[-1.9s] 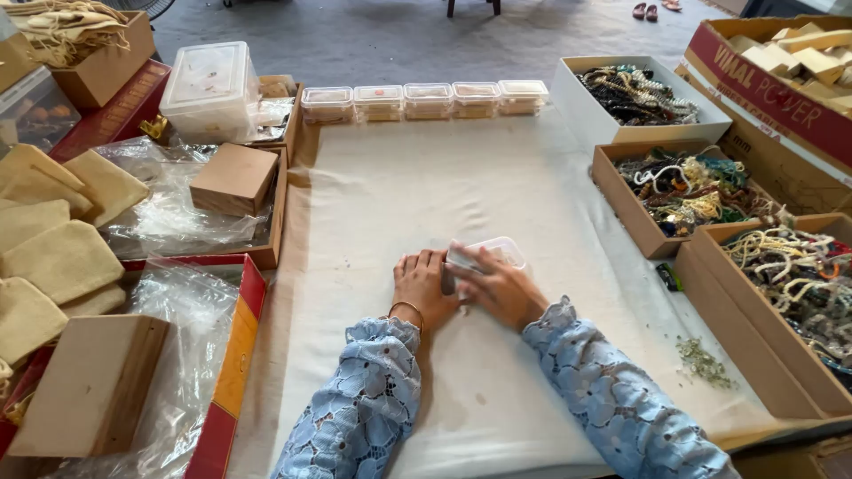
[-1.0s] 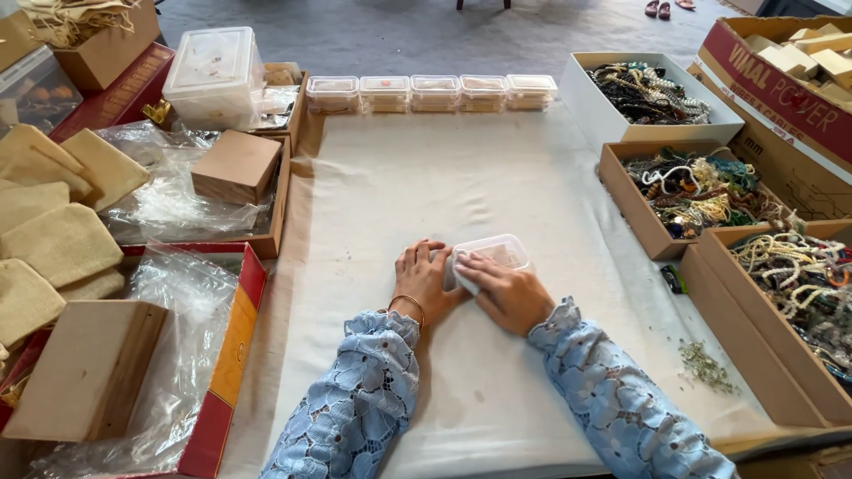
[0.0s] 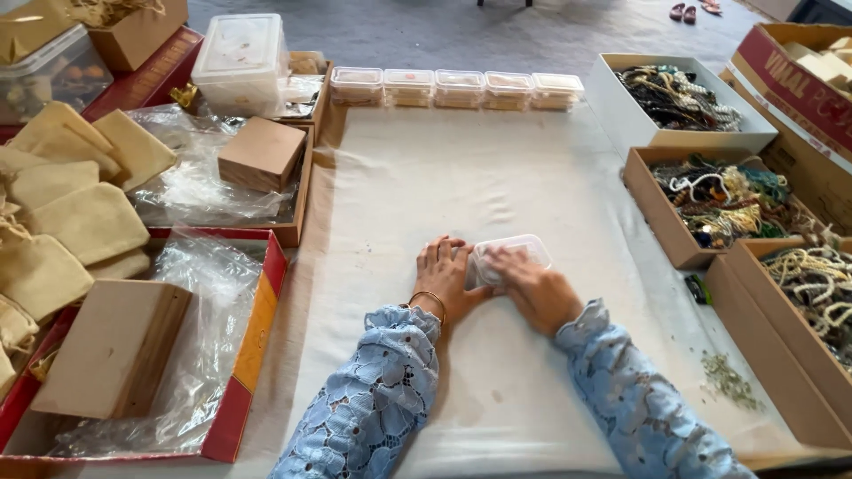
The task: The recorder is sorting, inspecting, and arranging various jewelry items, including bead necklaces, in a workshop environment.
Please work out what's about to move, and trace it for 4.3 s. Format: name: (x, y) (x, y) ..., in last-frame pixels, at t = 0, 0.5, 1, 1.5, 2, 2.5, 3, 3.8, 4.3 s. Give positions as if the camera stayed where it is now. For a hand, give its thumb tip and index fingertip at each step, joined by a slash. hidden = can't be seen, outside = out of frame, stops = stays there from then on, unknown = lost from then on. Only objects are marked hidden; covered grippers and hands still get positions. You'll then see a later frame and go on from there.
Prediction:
folded white cloth: (487, 267) (515, 248) (519, 247) (495, 259) (482, 268) (501, 273) (494, 263) (488, 269) (497, 264)
right hand: (509, 282)/(490, 253) (521, 269)/(507, 238) (528, 264)/(513, 235) (513, 274)/(495, 247) (499, 286)/(477, 255) (505, 286)/(490, 251) (514, 280)/(491, 249) (493, 280)/(477, 245) (515, 276)/(496, 251)

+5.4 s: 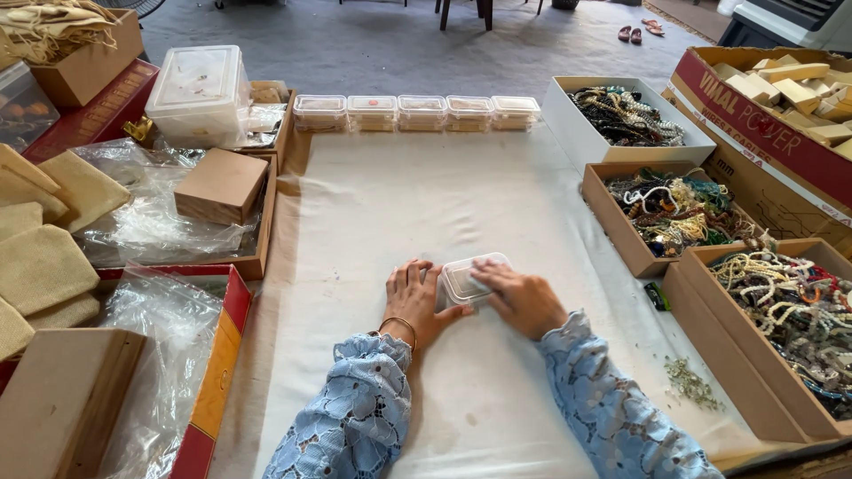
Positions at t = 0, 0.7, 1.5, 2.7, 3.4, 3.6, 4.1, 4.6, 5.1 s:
folded white cloth: (481, 281) (456, 296) (491, 279) hidden hidden hidden hidden hidden hidden
left hand: (473, 315)/(437, 267) (453, 313)/(435, 268) (473, 314)/(438, 266) (468, 310)/(439, 265) (464, 312)/(438, 266) (461, 310)/(438, 267) (467, 313)/(438, 268) stops
right hand: (496, 296)/(475, 268) (452, 309)/(444, 270) (504, 293)/(483, 268) (471, 311)/(482, 253) (468, 318)/(481, 254) (445, 348)/(451, 271) (459, 331)/(482, 264) (473, 312)/(487, 250) (472, 315)/(482, 251)

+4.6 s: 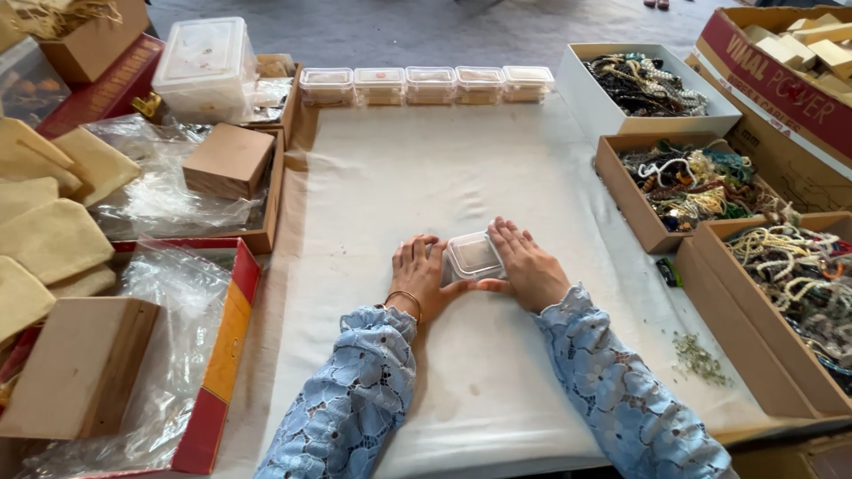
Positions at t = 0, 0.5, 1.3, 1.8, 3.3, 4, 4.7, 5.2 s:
small clear plastic lidded container: (478, 255) (477, 256) (477, 255) (482, 252) (487, 252) (486, 260) (481, 242) (380, 118)
folded white cloth: hidden hidden hidden (495, 271) (467, 273) (530, 247) (569, 265) (574, 260)
left hand: (474, 287)/(443, 242) (474, 287)/(442, 243) (471, 287)/(443, 240) (473, 288)/(442, 240) (471, 286)/(446, 240) (479, 306)/(441, 229) (473, 272)/(475, 222) (376, 152)/(384, 110)
right hand: (478, 287)/(494, 225) (476, 290)/(489, 226) (471, 296)/(487, 230) (506, 284)/(477, 255) (465, 305)/(459, 250) (535, 246)/(527, 238) (511, 267)/(511, 251) (519, 271)/(511, 246)

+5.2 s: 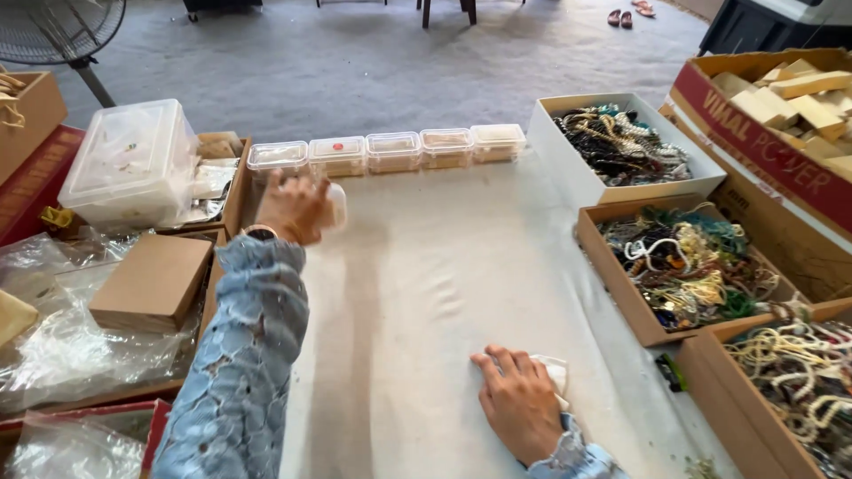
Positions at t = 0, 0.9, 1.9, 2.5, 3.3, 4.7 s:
small clear plastic lidded container: (314, 206) (260, 138) (274, 157) stops
folded white cloth: (549, 375) (538, 381) (534, 388) (532, 395) (464, 409) (455, 401)
left hand: (316, 235)/(324, 187) (279, 147)/(278, 134) (364, 229)/(375, 192) outside/(483, 442) (465, 416)/(437, 359) (445, 411)/(429, 361)
right hand: (486, 388)/(476, 358) (485, 398)/(466, 359) (488, 394)/(480, 362) (498, 386)/(489, 376) (739, 407)/(732, 385) outside

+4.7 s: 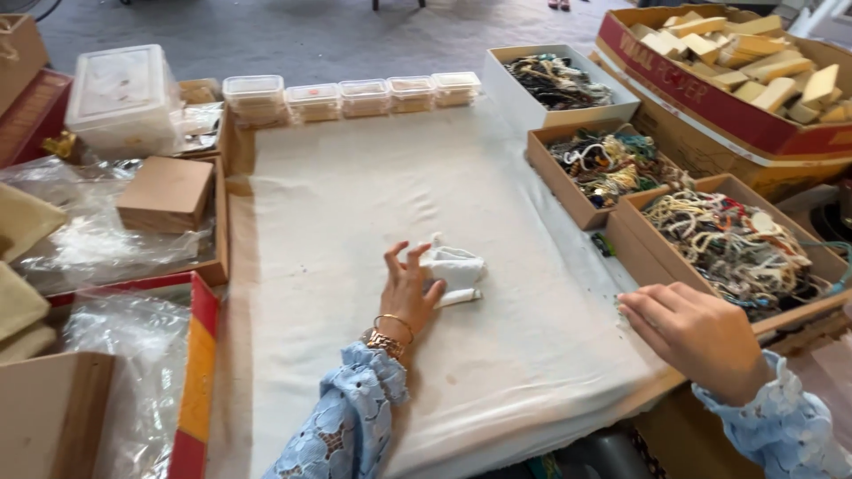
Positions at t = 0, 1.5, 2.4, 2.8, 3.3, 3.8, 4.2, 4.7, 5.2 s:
left hand: (443, 284)/(426, 244) (445, 280)/(430, 261) (419, 268)/(423, 251) (426, 270)/(424, 255) stops
right hand: (628, 312)/(629, 299) (570, 383)/(578, 365) (515, 261)/(509, 228) (729, 263)/(719, 253) (767, 238)/(761, 230) (735, 244)/(737, 235) (774, 218)/(769, 212) (754, 186)/(767, 187) (719, 196)/(715, 186)

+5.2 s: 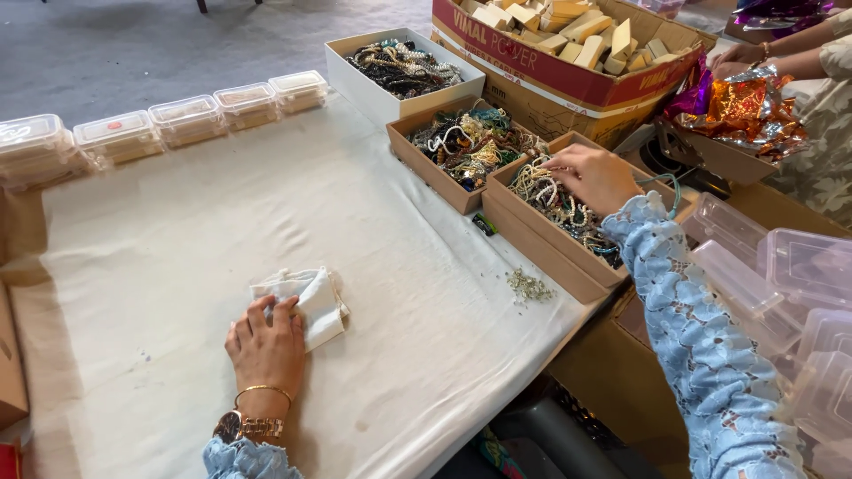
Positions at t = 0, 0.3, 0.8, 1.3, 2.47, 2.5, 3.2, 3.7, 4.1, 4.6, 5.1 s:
cream bead necklace: hidden hidden hidden hidden (561, 203) (563, 200) (573, 177) (583, 158) (597, 136) (583, 145) (446, 176)
left hand: (299, 320)/(291, 300) (300, 321)/(292, 299) (300, 320)/(293, 300) (301, 322)/(293, 300) (302, 327)/(292, 306) (302, 327)/(292, 305) (301, 326)/(292, 303) (301, 329)/(291, 305) (300, 329)/(292, 305) (300, 326)/(292, 304) (351, 345)/(328, 329)
right hand: (551, 175)/(546, 167) (611, 205)/(601, 211) (539, 183)/(550, 177) (611, 135)/(625, 94) (562, 209)/(568, 200) (563, 203)/(570, 196) (584, 149)/(590, 146) (604, 126)/(603, 116) (626, 107)/(620, 94) (614, 115)/(600, 109) (477, 126)/(447, 120)

